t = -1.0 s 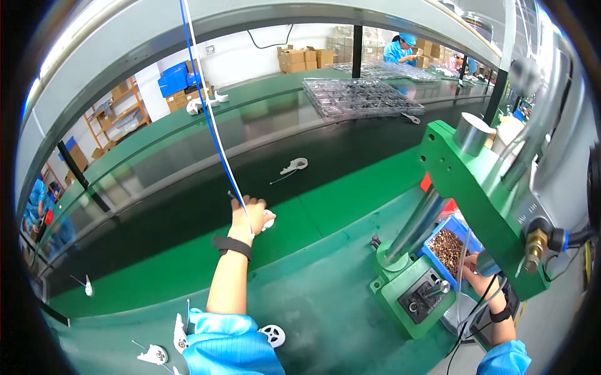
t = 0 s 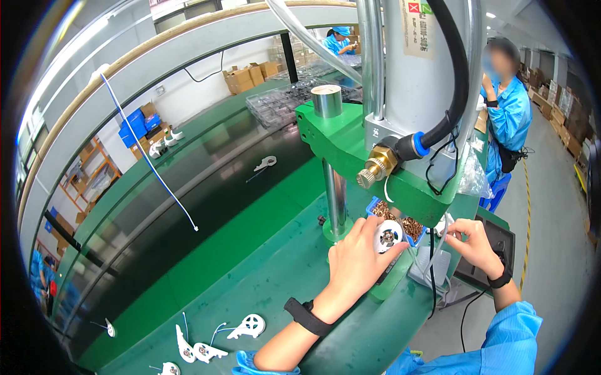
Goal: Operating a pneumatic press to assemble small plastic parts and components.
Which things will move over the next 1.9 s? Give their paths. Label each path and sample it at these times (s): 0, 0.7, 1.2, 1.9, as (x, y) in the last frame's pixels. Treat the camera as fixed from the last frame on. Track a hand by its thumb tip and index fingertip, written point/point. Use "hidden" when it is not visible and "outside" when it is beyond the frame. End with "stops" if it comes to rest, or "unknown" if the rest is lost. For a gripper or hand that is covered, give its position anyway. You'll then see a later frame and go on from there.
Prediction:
left hand: (406, 246)/(380, 224) (400, 252)/(375, 228) (390, 253)/(370, 239) (388, 251)/(368, 239)
right hand: (447, 238)/(447, 232) (430, 244)/(428, 238) (431, 242)/(429, 237) (401, 238)/(400, 229)

